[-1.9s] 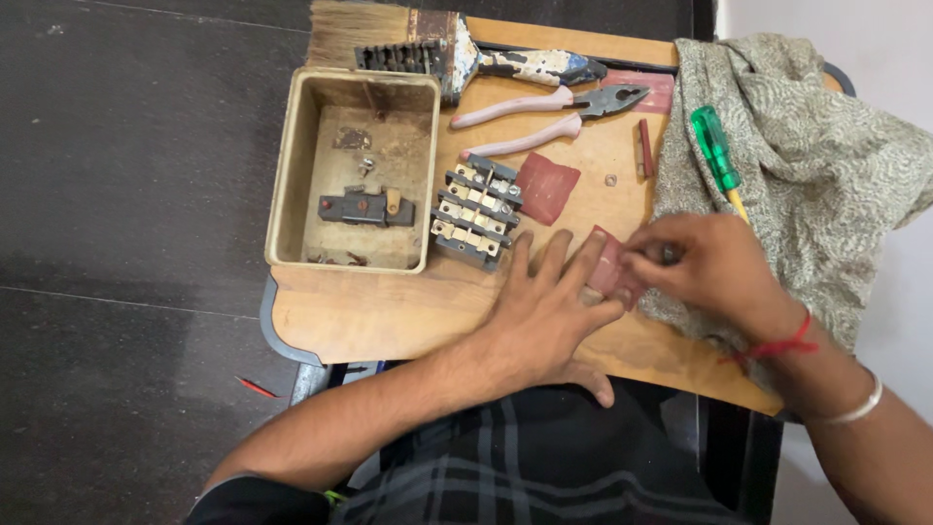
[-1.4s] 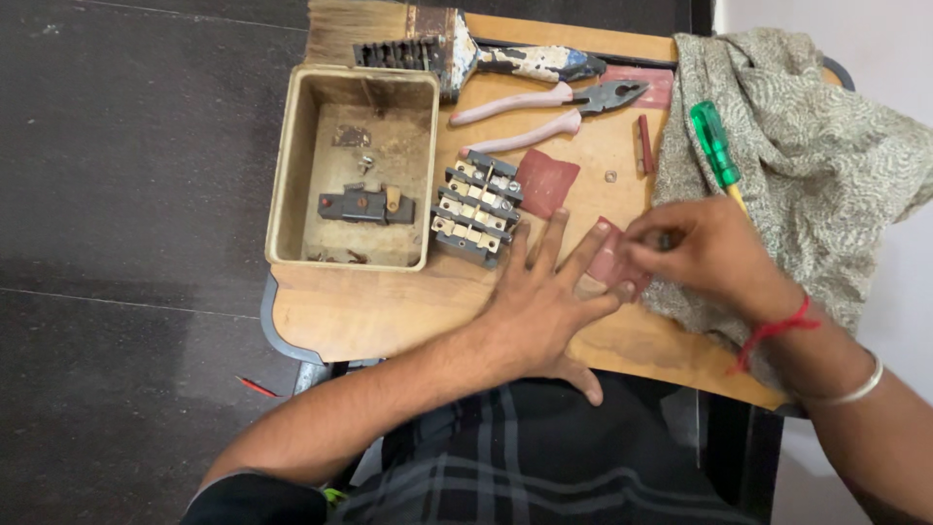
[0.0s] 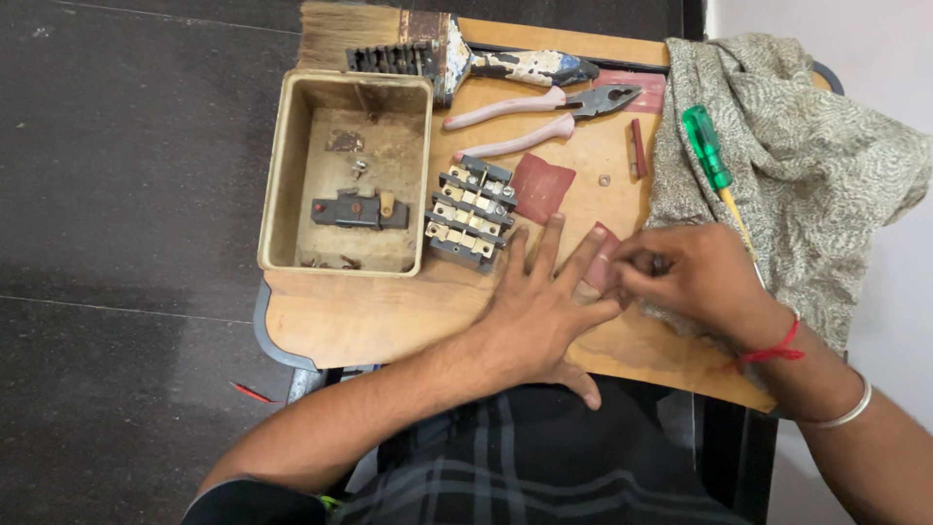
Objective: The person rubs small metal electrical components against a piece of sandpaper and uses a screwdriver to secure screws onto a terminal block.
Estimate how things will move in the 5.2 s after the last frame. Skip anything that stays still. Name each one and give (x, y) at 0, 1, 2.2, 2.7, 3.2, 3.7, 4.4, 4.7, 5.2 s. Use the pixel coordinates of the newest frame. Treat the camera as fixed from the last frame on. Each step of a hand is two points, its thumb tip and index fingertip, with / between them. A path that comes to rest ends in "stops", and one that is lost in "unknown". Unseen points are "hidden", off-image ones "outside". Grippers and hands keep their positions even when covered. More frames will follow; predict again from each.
small metal contact piece: (612, 262) hidden hidden (629, 236) (659, 219) (685, 247) (677, 255) (644, 239) (627, 273)
square red sandpaper piece: (604, 264) (604, 264) (604, 264) (604, 264) (604, 264) (604, 264) (604, 264) (628, 266) (673, 269)
left hand: (590, 406)/(615, 302) (591, 411)/(618, 302) (589, 408)/(610, 306) (589, 406)/(618, 303) (594, 409)/(622, 296) (676, 259)/(681, 251) (659, 255)/(670, 255) (627, 240)/(642, 244) (609, 274)/(619, 275)
right hand: (620, 281)/(618, 264) (619, 284)/(616, 271) (618, 287)/(609, 274) (637, 253)/(632, 244) (669, 225)/(665, 226) (715, 243)/(701, 260) (702, 264)/(699, 248) (622, 292)/(647, 235) (667, 280)/(701, 235)

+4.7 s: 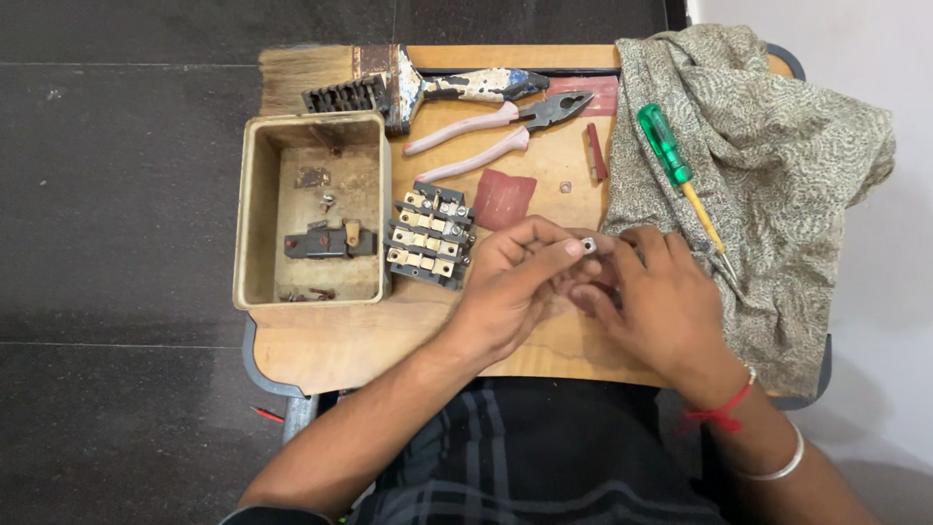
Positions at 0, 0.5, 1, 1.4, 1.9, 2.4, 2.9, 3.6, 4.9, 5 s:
small metal contact piece: (588, 245) (577, 279) (576, 288) (570, 282) (569, 281) (567, 260) (574, 268) (586, 269) (602, 251) (602, 251)
square red sandpaper piece: (582, 275) (611, 273) (604, 272) (543, 246) (543, 246) (543, 246) (543, 246) (543, 246) hidden hidden
folded red sandpaper strip: (595, 152) (595, 152) (595, 152) (595, 152) (654, 140) (623, 230) (593, 260) (603, 257) (615, 262) (621, 257)
left hand: (571, 247)/(586, 249) (560, 281)/(571, 280) (561, 289)/(572, 289) (559, 287)/(568, 286) (555, 281)/(563, 280) (553, 264)/(559, 267) (557, 270)/(565, 270) (573, 278)/(582, 271) (593, 261)/(599, 254) (592, 257)/(599, 249)
right hand: (583, 296)/(602, 238) (621, 281)/(648, 235) (604, 305)/(609, 257) (615, 153)/(617, 136) (663, 160)/(642, 182) (636, 258)/(635, 216) (595, 286)/(604, 250) (610, 279)/(622, 215) (621, 269)/(647, 210) (612, 280)/(638, 219)

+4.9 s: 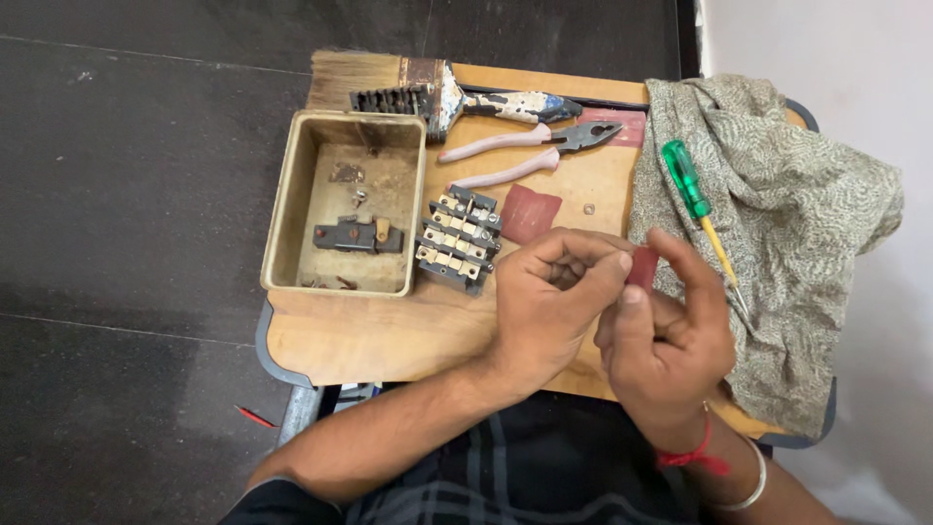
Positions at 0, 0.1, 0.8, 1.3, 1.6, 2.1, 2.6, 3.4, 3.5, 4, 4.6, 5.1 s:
small metal contact piece: (630, 258) (630, 257) (630, 250) (630, 246) (631, 249) (635, 262) (653, 268) (682, 257) (682, 249) (698, 251) (705, 253) (713, 247)
folded red sandpaper strip: (641, 270) (649, 264) (648, 269) (647, 255) (682, 269) (648, 283) (664, 280) (703, 243) (697, 251) (710, 253) (718, 252) (731, 247)
left hand: (620, 266)/(626, 260) (619, 263)/(626, 256) (625, 262)/(631, 256) (614, 251)/(619, 244) (617, 256)/(619, 247) (628, 270)/(626, 260) (635, 278)/(638, 266) (667, 275)/(670, 261) (667, 268)/(670, 253) (680, 267)/(682, 255) (679, 265)/(681, 254) (691, 264)/(691, 253)
right hand: (647, 276)/(677, 222) (638, 285)/(669, 229) (638, 281)/(668, 228) (647, 268)/(674, 215) (709, 251)/(717, 207) (666, 256)/(667, 225) (685, 259)/(683, 237) (709, 245)/(723, 233) (711, 242)/(726, 234) (727, 250)/(742, 242) (724, 252)/(744, 242) (723, 258)/(749, 265)

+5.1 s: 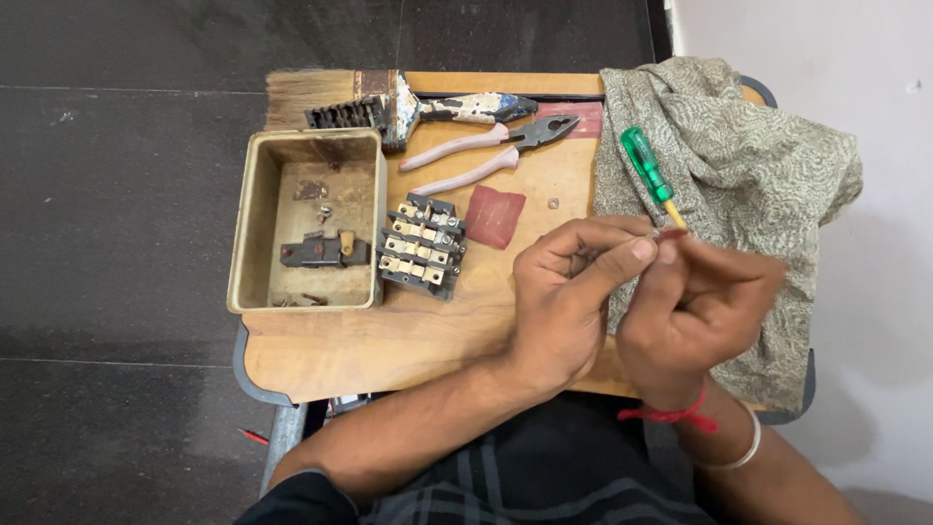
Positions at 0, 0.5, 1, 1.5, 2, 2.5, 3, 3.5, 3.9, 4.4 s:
small metal contact piece: (655, 238) (648, 236) (640, 241) (641, 245) (642, 252) (643, 250) (625, 259) (629, 257) (626, 261) (628, 272)
folded red sandpaper strip: (671, 236) (666, 235) (659, 237) (661, 234) (698, 232) (651, 278) (636, 253) (643, 278) (642, 259) (644, 262)
left hand: (635, 256)/(635, 245) (626, 250)/(626, 250) (619, 258)/(619, 258) (619, 262)/(620, 255) (618, 271)/(619, 258) (619, 264)/(618, 263) (615, 264)/(620, 263) (618, 270)/(625, 262) (610, 267)/(615, 265) (613, 267)/(622, 262)
right hand: (669, 247)/(693, 252) (663, 246)/(697, 248) (656, 245)/(688, 254) (664, 234)/(697, 242) (725, 207)/(756, 205) (654, 255)/(651, 245) (632, 269)/(630, 262) (640, 250)/(630, 244) (650, 254)/(662, 228) (662, 254)/(668, 248)

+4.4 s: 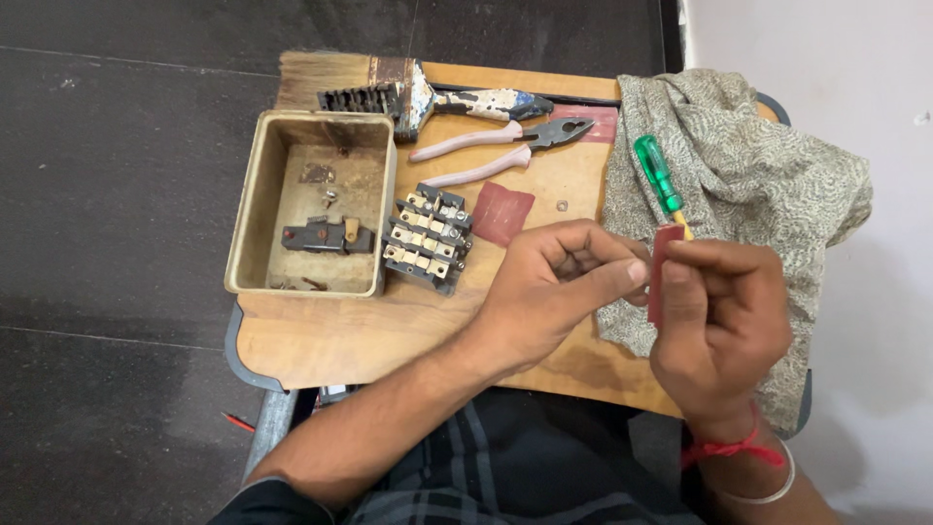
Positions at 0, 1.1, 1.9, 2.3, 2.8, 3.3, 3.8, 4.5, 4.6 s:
small metal contact piece: (646, 280) hidden hidden (625, 267) (626, 263) (634, 273) (625, 259) stops
folded red sandpaper strip: (662, 271) (646, 257) (638, 252) (640, 261) (640, 261) (652, 254) stops
left hand: (631, 273)/(640, 270) (622, 285)/(623, 284) (616, 270)/(619, 268) (617, 273)/(620, 272) (619, 265)/(625, 261) (626, 275)/(627, 283) (615, 264)/(616, 255) stops
right hand: (681, 264)/(687, 259) (649, 268)/(680, 265) (635, 271)/(684, 277) (643, 263)/(686, 284) (645, 261)/(683, 286) (658, 250)/(698, 278) (646, 255)/(676, 283) (651, 247)/(683, 272) (653, 250)/(687, 270)

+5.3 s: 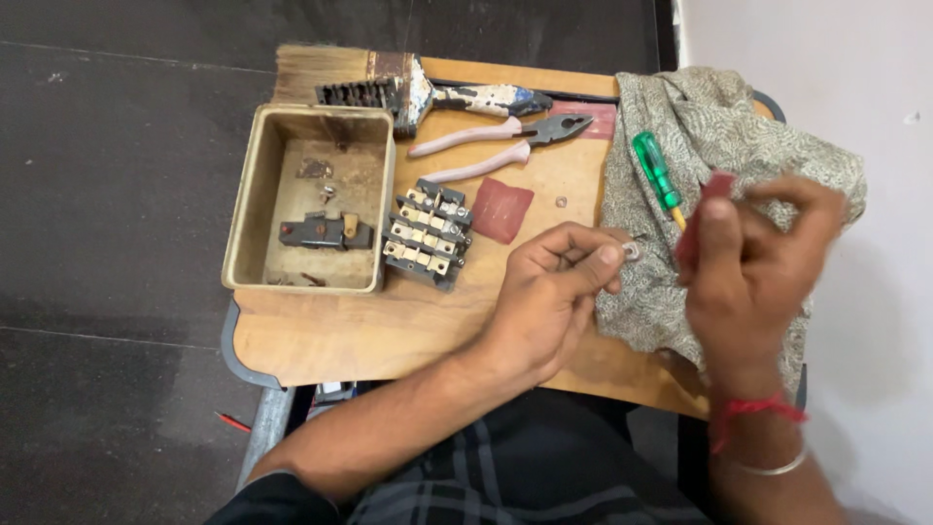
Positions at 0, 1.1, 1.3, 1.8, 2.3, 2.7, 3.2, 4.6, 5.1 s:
small metal contact piece: (631, 251) (639, 278) hidden hidden hidden hidden (620, 289) hidden hidden
square red sandpaper piece: hidden (550, 260) (550, 260) (550, 260) (550, 260) (550, 260) (550, 260) (523, 278) (543, 275)
folded red sandpaper strip: (704, 216) (556, 207) stops
grey-green patterned cloth: (736, 175) (735, 206) (736, 208) (737, 207) (736, 205) (737, 205) (703, 192) stops
left hand: (611, 257)/(614, 250) (631, 275)/(632, 283) (637, 277)/(645, 290) (653, 285)/(658, 264) (666, 278)/(663, 267) (661, 275)/(659, 264) (603, 291)/(609, 285) (331, 192)/(337, 185) (342, 157)/(329, 150)
right hand: (735, 209)/(771, 212) (665, 285)/(662, 277) (648, 288)/(649, 264) (672, 269)/(679, 278) (681, 278)/(682, 273) (677, 281)/(673, 284) (667, 294)/(673, 281) (559, 283)/(563, 266) (569, 286)/(574, 271)

